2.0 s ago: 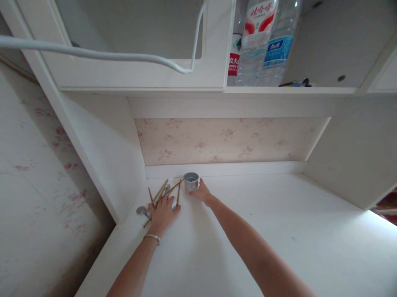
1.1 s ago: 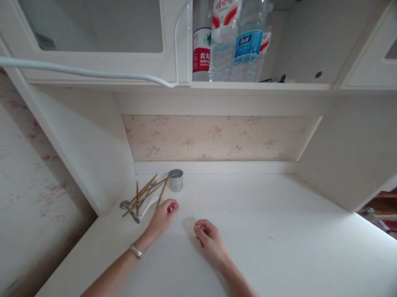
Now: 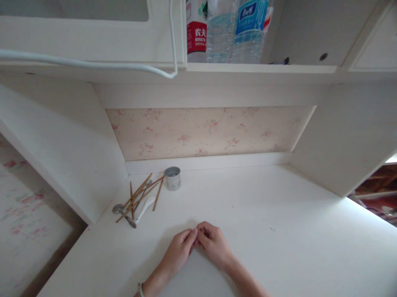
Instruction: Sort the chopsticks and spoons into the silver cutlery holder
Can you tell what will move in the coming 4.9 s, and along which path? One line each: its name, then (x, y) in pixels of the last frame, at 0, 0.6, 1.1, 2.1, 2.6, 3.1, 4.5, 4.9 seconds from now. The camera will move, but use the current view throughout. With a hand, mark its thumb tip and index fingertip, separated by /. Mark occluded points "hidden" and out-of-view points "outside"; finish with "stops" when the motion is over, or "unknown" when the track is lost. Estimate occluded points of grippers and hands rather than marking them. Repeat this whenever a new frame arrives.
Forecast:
silver cutlery holder: (173, 178) (173, 178) (173, 178) (173, 178) (173, 178) (173, 178) (170, 181) (181, 178)
brown wooden chopstick: (148, 187) (148, 187) (148, 187) (148, 187) (152, 184) (157, 183) (152, 223) (151, 223)
wooden chopstick: (138, 190) (138, 190) (138, 190) (138, 190) (143, 185) (149, 182) (138, 224) (136, 227)
wooden chopstick: (158, 194) (158, 194) (158, 194) (158, 194) (158, 194) (158, 195) (146, 248) (148, 234)
dark brown wooden chopstick: (132, 200) (132, 200) (132, 200) (132, 200) (131, 187) (139, 186) (124, 224) (120, 232)
large metal spoon: (125, 215) (125, 215) (125, 215) (125, 215) (131, 216) hidden hidden (95, 266)
long thin metal spoon: (142, 192) (142, 192) (142, 192) (142, 192) hidden hidden (140, 228) (141, 227)
white ceramic spoon: (145, 207) (145, 207) (145, 207) (145, 207) (145, 207) (147, 210) (122, 284) (123, 286)
left hand: (197, 229)/(194, 245) (197, 229)/(194, 246) (197, 229)/(193, 246) (149, 204)/(147, 204) (151, 190)/(143, 184) (160, 186)/(155, 181) (134, 233)/(135, 230) (142, 238)/(145, 235)
right hand: (196, 231)/(195, 238) (195, 231)/(194, 238) (195, 231)/(195, 238) (195, 228)/(194, 235) (194, 229)/(194, 236) (194, 229)/(194, 237) (172, 189)/(173, 177) (184, 182)/(183, 181)

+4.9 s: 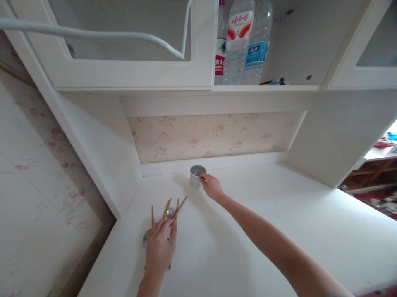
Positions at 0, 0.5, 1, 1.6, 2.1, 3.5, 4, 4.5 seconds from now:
silver cutlery holder: (197, 176) (222, 204) (222, 208) (222, 208) (222, 208) (222, 208) (222, 208) hidden
brown wooden chopstick: (176, 214) (170, 224) (170, 224) (174, 217) (181, 195) (218, 189) stops
wooden chopstick: (164, 218) (170, 224) stops
dark brown wooden chopstick: (153, 221) (168, 229) stops
large metal spoon: (146, 243) (153, 263) stops
long thin metal spoon: (167, 218) (163, 234) stops
left hand: (174, 224)/(174, 222) (210, 244)/(214, 239) (214, 248)/(216, 238) (177, 220)/(174, 223) (184, 200)/(182, 203) (223, 191)/(219, 190) (231, 218)/(211, 198) unknown
right hand: (201, 178)/(199, 178) (229, 209)/(225, 207) (231, 218)/(225, 210) (237, 216)/(232, 210) (239, 213)/(234, 209) (237, 213)/(233, 211) (243, 212)/(240, 211) (184, 232)/(180, 236)

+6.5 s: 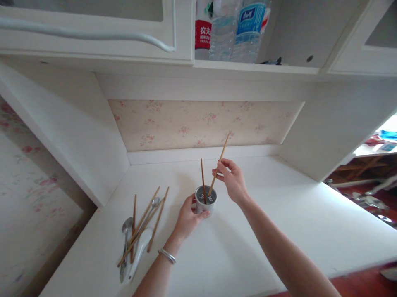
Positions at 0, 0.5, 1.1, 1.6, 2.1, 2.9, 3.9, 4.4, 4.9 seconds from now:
wooden chopstick: (219, 164) (216, 169) (204, 182) (205, 181) (205, 182) (210, 183) stops
light wooden chopstick: (145, 215) (145, 215) (145, 215) (145, 215) (145, 215) (145, 215) (143, 203) (191, 161) (209, 180)
left hand: (210, 212)/(201, 195) (210, 213)/(201, 195) (209, 214)/(201, 196) (211, 213)/(202, 196) (212, 213)/(204, 196) (205, 218)/(201, 200) (145, 201)/(142, 208) (194, 169)/(193, 170) (208, 186)/(209, 188)
right hand: (218, 162)/(218, 164) (215, 167)/(214, 168) (206, 186)/(204, 186) (205, 182)/(203, 182) (203, 179)/(204, 189) (204, 215)/(206, 193) stops

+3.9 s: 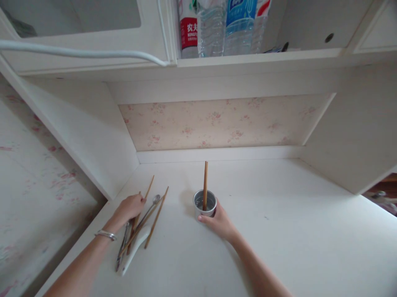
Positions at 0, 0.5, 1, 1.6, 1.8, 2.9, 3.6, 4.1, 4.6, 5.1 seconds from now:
silver cutlery holder: (205, 205) (204, 206) (206, 205) (205, 206) (205, 206) hidden hidden (196, 213) (202, 209) (204, 208)
light wooden chopstick: (143, 200) (181, 163) (203, 183) (201, 185) stops
wooden chopstick: (156, 218) (156, 218) (156, 218) (156, 218) (156, 218) (156, 218) (159, 213) (169, 174) (218, 170) (211, 184)
left hand: (145, 199)/(143, 205) (184, 171)/(186, 172) (203, 189)/(206, 192) stops
right hand: (198, 218)/(204, 196) (198, 219)/(204, 196) (198, 219)/(204, 195) (198, 220)/(204, 195) (198, 220)/(204, 195) (178, 214)/(174, 206) (158, 204)/(159, 204) (170, 173)/(173, 168) (214, 171)/(212, 176) (209, 188)/(206, 192)

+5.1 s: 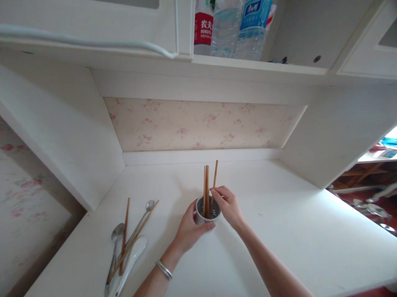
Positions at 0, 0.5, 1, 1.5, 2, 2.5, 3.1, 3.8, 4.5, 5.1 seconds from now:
wooden chopstick: (214, 186) (254, 161) (225, 174) (211, 189) (210, 189) (212, 190) (212, 190) (212, 190) hidden hidden
light wooden chopstick: (134, 238) (134, 238) (134, 238) (134, 238) (134, 238) (134, 238) (138, 231) (155, 199) (202, 186) (204, 191)
left hand: (215, 224)/(205, 200) (215, 224)/(206, 199) (215, 225)/(206, 200) (215, 224)/(206, 200) (216, 224)/(207, 199) (214, 237)/(201, 200) (140, 232)/(136, 239) (159, 200)/(158, 202) (206, 190)/(204, 189) (206, 192)/(205, 193)
right hand: (213, 190)/(209, 194) (241, 170)/(235, 165) (223, 180)/(228, 165) (211, 194)/(207, 195) (212, 194)/(207, 192) (207, 226)/(203, 201) stops

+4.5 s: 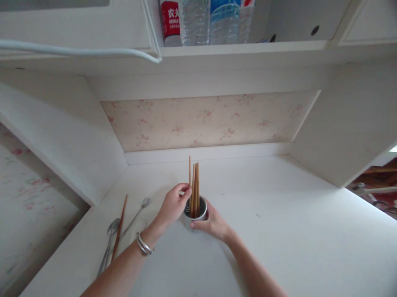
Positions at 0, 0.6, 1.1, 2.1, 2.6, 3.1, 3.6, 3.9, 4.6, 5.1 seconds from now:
silver cutlery holder: (195, 212) (196, 213) (194, 212) hidden hidden (184, 215) (192, 214) (192, 213) (194, 214) (194, 215)
dark brown wooden chopstick: (120, 229) (120, 229) (120, 229) (114, 229) (122, 216) (180, 171) (202, 185) (200, 189) stops
left hand: (192, 188)/(192, 187) (192, 190)/(194, 192) (195, 223)/(190, 196) unknown
right hand: (190, 227)/(192, 197) (190, 226)/(192, 197) (190, 229)/(189, 203) (112, 233)/(115, 222) (118, 220)/(120, 208) (170, 185)/(174, 176) (200, 187)/(199, 186) (198, 192)/(195, 196) (201, 201)/(193, 198) (200, 201)/(193, 200)

